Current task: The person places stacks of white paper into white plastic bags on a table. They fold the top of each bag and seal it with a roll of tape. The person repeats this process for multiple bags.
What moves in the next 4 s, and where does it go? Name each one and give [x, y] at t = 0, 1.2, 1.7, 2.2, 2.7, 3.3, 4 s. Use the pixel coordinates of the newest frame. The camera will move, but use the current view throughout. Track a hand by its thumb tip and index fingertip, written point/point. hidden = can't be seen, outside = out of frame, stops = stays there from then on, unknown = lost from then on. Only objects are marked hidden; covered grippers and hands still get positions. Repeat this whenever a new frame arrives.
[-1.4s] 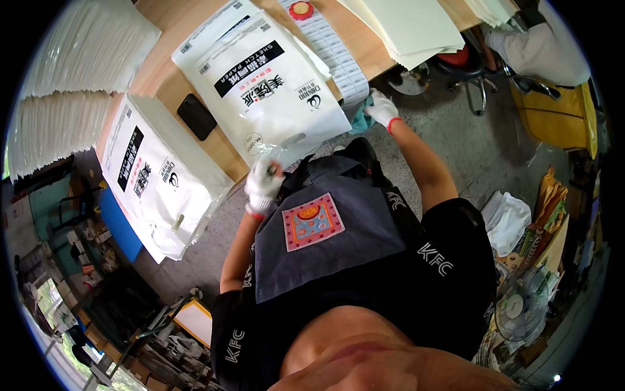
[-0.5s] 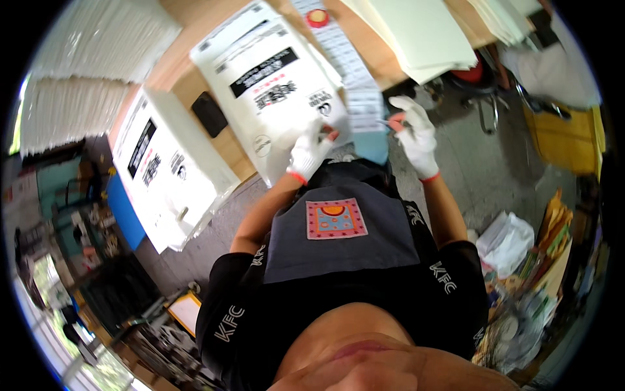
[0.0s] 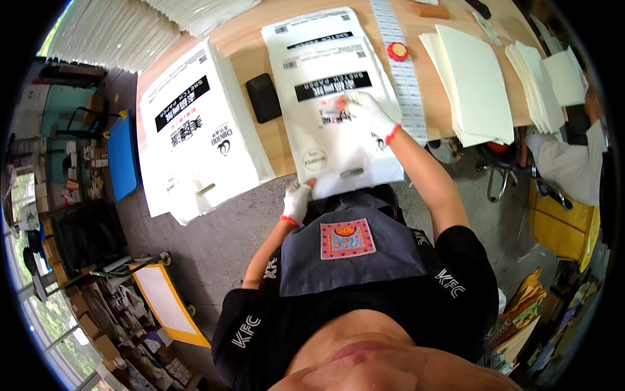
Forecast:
white printed plastic bag: [337, 117] [301, 123] [193, 135] [199, 131] [188, 136] stops
stack of white paper: [476, 83] [476, 83] [476, 83] [476, 83] [476, 83] [483, 90] [449, 118]
left hand: [312, 181]/[314, 180] [269, 183]/[256, 167] [165, 181]/[156, 175] [169, 130]/[174, 135] [227, 161]/[209, 132] [418, 137]/[420, 134] [424, 167]/[426, 129]
right hand: [339, 105]/[336, 105] [358, 152]/[351, 149] [235, 125]/[257, 117] [214, 107]/[227, 98] [425, 116]/[427, 107] [470, 130]/[475, 127] [434, 145]/[433, 132]

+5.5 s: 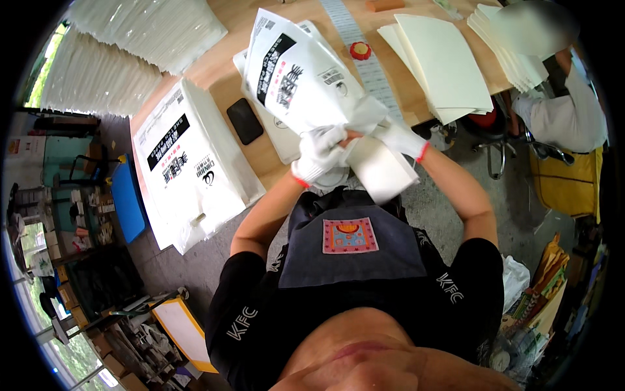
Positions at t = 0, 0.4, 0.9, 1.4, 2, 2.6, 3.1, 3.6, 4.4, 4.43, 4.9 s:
white printed plastic bag: [303, 83] [318, 104] [316, 132] [316, 120] [316, 120] [313, 121] [313, 137] [306, 145] [176, 152] [172, 157] [181, 164]
stack of white paper: [376, 164] [327, 111] hidden hidden hidden hidden hidden hidden hidden hidden hidden
long strip of sticker labels: [371, 73] [371, 73] [371, 73] [371, 73] [386, 108] [373, 86] stops
small white sticker label: hidden hidden hidden hidden hidden [398, 149] [278, 106] [265, 100] hidden hidden hidden
left hand: [349, 142]/[353, 139] [344, 144]/[350, 140] [292, 201]/[284, 202] [296, 212]/[293, 209] [370, 164]/[375, 158] [318, 189]/[320, 187] [305, 201]/[307, 204] [309, 208]/[310, 215] [156, 233]/[148, 220] [156, 233]/[149, 221] [237, 231]/[240, 228]
right hand: [367, 128]/[363, 130] [356, 167]/[352, 155] [379, 174]/[386, 173] [392, 182]/[400, 182] [408, 164]/[407, 153] [404, 151]/[405, 148] [282, 102]/[280, 103] [267, 95]/[266, 88] [242, 148]/[249, 153] [236, 151]/[245, 155] [328, 124]/[326, 119]

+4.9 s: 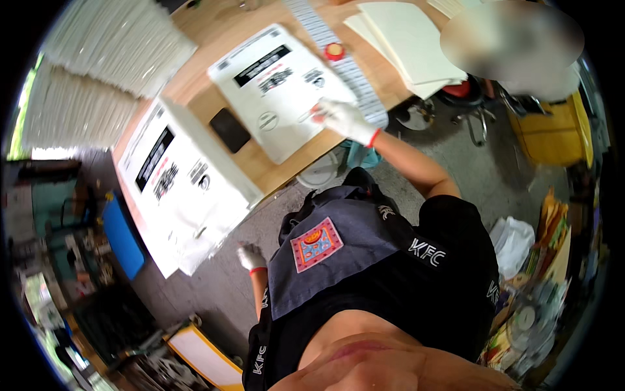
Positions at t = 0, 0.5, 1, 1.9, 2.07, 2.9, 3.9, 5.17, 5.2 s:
white printed plastic bag: [278, 88] [278, 88] [278, 88] [271, 74] [297, 80] [284, 85] [285, 71] [309, 131] [310, 136]
stack of white paper: [410, 41] [426, 48] [408, 105] [348, 102] [347, 111] [344, 97] [362, 119] hidden hidden
left hand: [239, 242]/[241, 239] [353, 140]/[355, 135] [361, 115]/[365, 114] [286, 101]/[287, 98] [272, 73]/[274, 75] [263, 59]/[263, 52] [317, 92]/[314, 90] [290, 206]/[288, 207] [296, 217]/[293, 219]
right hand: [318, 117]/[315, 113] [422, 82]/[424, 77] [433, 120]/[426, 111] [380, 135]/[379, 120] [376, 134]/[379, 124] [377, 119]/[382, 112] [360, 106]/[359, 106] [381, 159]/[388, 160] [386, 169]/[393, 170]

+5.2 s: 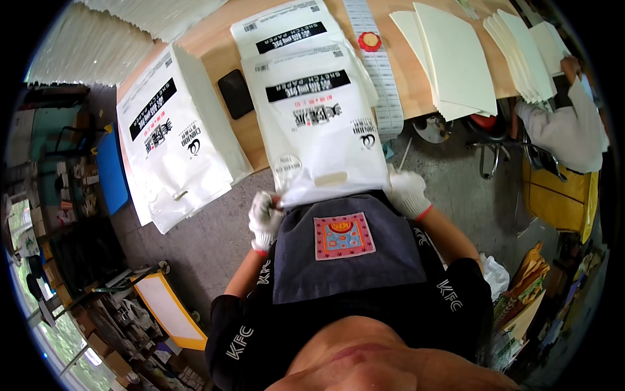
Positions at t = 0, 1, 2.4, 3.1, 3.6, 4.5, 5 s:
white printed plastic bag: [314, 122] [310, 105] [308, 121] [304, 124] [265, 108] [163, 134] [163, 134]
stack of white paper: [455, 59] [455, 59] [455, 59] [455, 59] [455, 59] [455, 59] [475, 70]
long strip of sticker labels: [381, 74] [382, 93] [383, 74] stops
small white sticker label: hidden hidden [274, 85] [267, 70] hidden hidden hidden
left hand: [279, 201]/[275, 203] [354, 153]/[354, 143] [294, 182]/[294, 184] [292, 191]/[292, 190] [241, 183]/[232, 172] [273, 191]/[275, 182] [395, 115]/[396, 115]
right hand: [384, 177]/[391, 179] [396, 152]/[393, 140] [280, 83]/[281, 83] [276, 65]/[283, 54] [330, 139]/[323, 138] [431, 96]/[433, 87] [449, 91]/[453, 89]

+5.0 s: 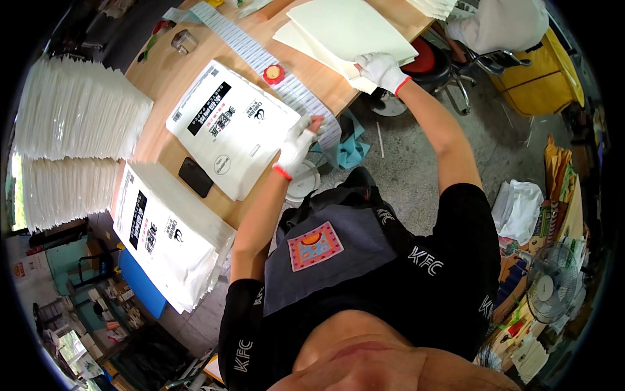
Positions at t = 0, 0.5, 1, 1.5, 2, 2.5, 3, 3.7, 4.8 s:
white printed plastic bag: [229, 127] [229, 127] [229, 127] [217, 114] [189, 129] [229, 125] [232, 160] [257, 172] [254, 149]
stack of white paper: [352, 34] [337, 111] [340, 111] [263, 146] [278, 156] [316, 170] hidden hidden hidden
long strip of sticker labels: [295, 94] [295, 94] [295, 94] [295, 94] [295, 94] [295, 94] [295, 94] [295, 94] [311, 111]
left hand: [316, 123]/[321, 121] [308, 128]/[306, 118] [277, 150]/[270, 139] [210, 128]/[207, 122] [215, 127]/[215, 119] [278, 164]/[286, 160] [292, 182]/[293, 176] [267, 237]/[261, 247] [324, 148]/[328, 148]
right hand: [357, 66]/[361, 61] [375, 114]/[369, 104] [355, 125]/[354, 125] [317, 159]/[319, 144] [308, 159]/[314, 146] [290, 131]/[288, 132] [297, 159]/[296, 150] [332, 190]/[310, 174] [356, 149]/[352, 140]

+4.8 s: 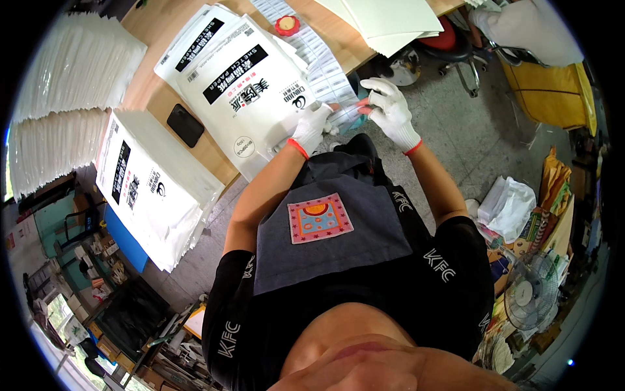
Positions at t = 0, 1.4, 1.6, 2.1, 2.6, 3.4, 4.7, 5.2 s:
white printed plastic bag: [252, 98] [256, 120] [255, 118] [193, 131] [138, 193] stops
white printed plastic bag: [195, 44] [195, 44] [195, 44] [195, 44] [195, 44] [195, 44] [220, 64] [218, 66]
stack of white paper: [395, 16] [395, 16] [395, 16] [395, 16] [395, 16] outside [320, 63] [303, 76]
long strip of sticker labels: [320, 64] [308, 45] stops
small white sticker label: [352, 108] [203, 92] [205, 83] hidden hidden hidden hidden hidden
left hand: [330, 105]/[333, 106] [275, 187]/[279, 190] [264, 187]/[268, 187] [190, 224]/[175, 219] [191, 258]/[190, 252] [299, 101]/[303, 99] [251, 84]/[250, 83] [212, 71]/[213, 68]
right hand: [365, 111]/[363, 101] [205, 88]/[208, 81] [217, 76]/[220, 68] [252, 131]/[250, 133] [176, 160]/[190, 162] [373, 26]/[378, 23] [345, 82]/[350, 81] [328, 87]/[335, 81]

